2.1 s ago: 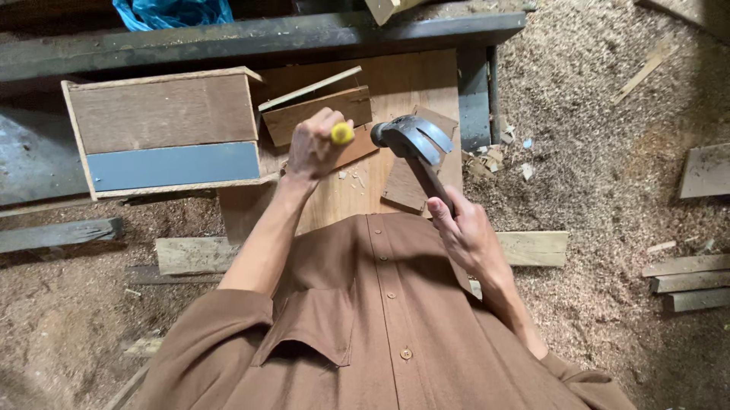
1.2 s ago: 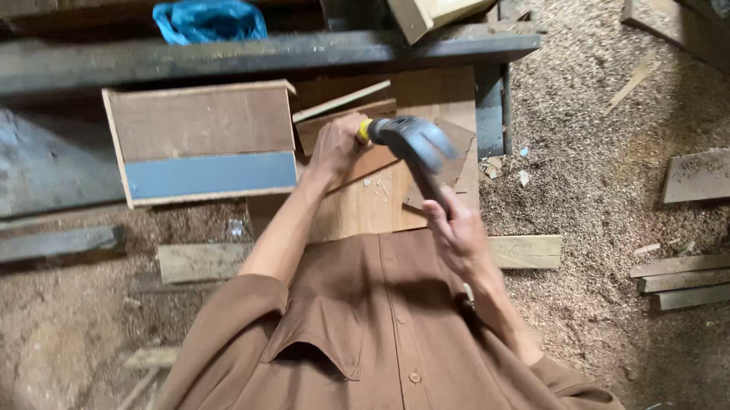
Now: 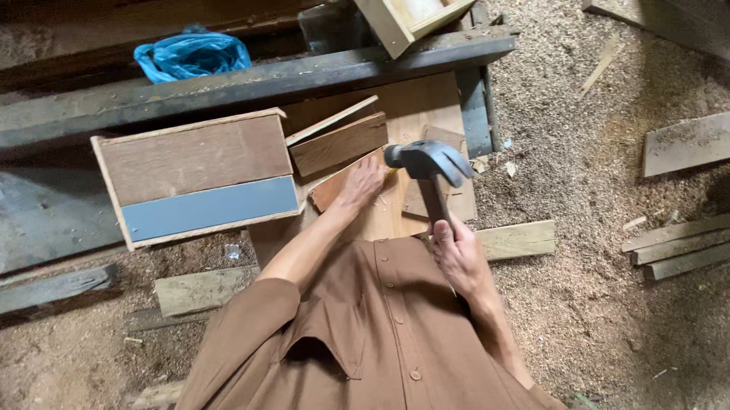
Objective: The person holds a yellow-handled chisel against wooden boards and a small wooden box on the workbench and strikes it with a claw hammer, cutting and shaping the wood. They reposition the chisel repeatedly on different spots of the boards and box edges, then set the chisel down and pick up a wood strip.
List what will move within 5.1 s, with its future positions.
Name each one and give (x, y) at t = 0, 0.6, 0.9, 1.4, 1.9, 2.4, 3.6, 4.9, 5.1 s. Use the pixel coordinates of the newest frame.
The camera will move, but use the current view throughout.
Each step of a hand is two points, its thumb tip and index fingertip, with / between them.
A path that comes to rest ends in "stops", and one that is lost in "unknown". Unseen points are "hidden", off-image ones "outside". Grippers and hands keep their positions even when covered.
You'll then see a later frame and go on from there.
claw hammer: (430, 184) (424, 181) (418, 177) (425, 167) (429, 174) (432, 173) (424, 167) (422, 177) (423, 177)
yellow-handled chisel: (376, 178) (396, 189) stops
small three-sided wooden box: (340, 148) (338, 149) (344, 138) (357, 176) (362, 173) (370, 160) (365, 158) (365, 141) (362, 137)
left hand: (395, 169)/(386, 162) (351, 181)/(349, 163) (363, 183)/(351, 155) (351, 155)/(356, 163) (338, 165)/(350, 148) (349, 160)/(353, 131) (354, 135)/(349, 147) (354, 124)/(331, 122) (347, 120)/(333, 118)
right hand: (440, 224)/(429, 238) (434, 215)/(427, 230) (429, 213)/(422, 227) (439, 205)/(431, 222) (441, 208)/(431, 225) (442, 208)/(435, 225) (433, 199)/(429, 218) (433, 206)/(429, 227) (434, 206)/(430, 227)

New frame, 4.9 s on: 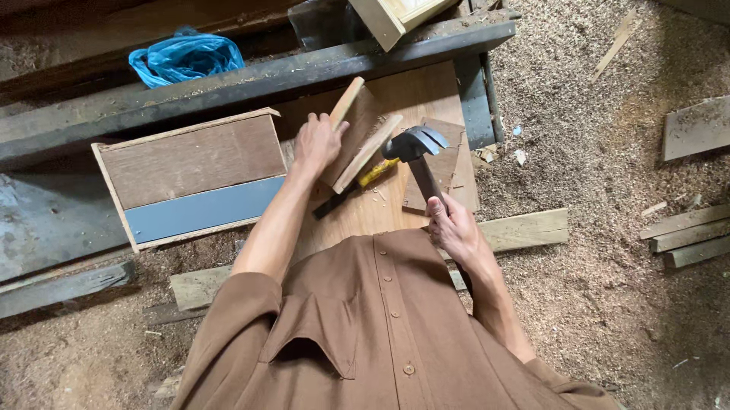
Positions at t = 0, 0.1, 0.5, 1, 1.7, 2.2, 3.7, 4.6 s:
claw hammer: (421, 170) (422, 170) (430, 167) (436, 162) (437, 155) (429, 156) (392, 184) (425, 176)
yellow-handled chisel: (359, 184) (359, 184) (359, 184) (363, 184) (315, 148) (376, 199) (358, 145) (370, 148)
small three-sided wooden box: (356, 137) (353, 132) (345, 122) (326, 140) stops
left hand: (352, 118)/(329, 117) (344, 114)/(331, 113) (356, 119)/(338, 112) (385, 169)/(385, 161) (349, 151)/(338, 147) (388, 216)/(387, 202) (368, 144)/(364, 141) (377, 145)/(385, 138)
right hand: (433, 200)/(430, 220) (433, 199)/(431, 220) (440, 197)/(435, 218) (447, 194)/(439, 216) (449, 190)/(439, 208) (442, 191)/(434, 209) (405, 220)/(410, 219) (427, 216)/(427, 218)

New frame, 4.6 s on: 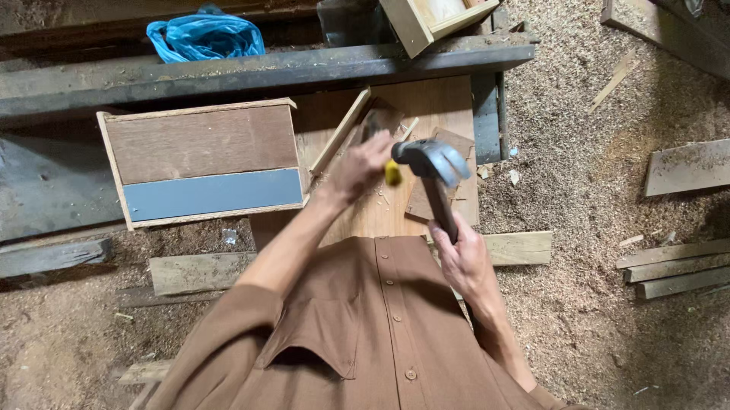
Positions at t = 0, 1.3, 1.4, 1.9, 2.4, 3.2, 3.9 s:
claw hammer: (433, 186) (450, 193) (458, 199) (463, 201) (458, 193) (441, 197) (425, 179)
yellow-handled chisel: (382, 151) (397, 139) (398, 140) (384, 138) (386, 140) (383, 131) (372, 119)
left hand: (386, 149)/(396, 143) (403, 138)/(405, 136) (402, 141)/(404, 139) (392, 138)/(383, 133) (387, 140)/(398, 128) (393, 132)/(387, 130) (383, 116)/(375, 117)
right hand: (432, 226)/(430, 227) (445, 226)/(447, 224) (451, 228)/(449, 227) (455, 233)/(457, 215) (452, 226)/(458, 204) (441, 229)/(451, 203) (425, 210)/(428, 204)

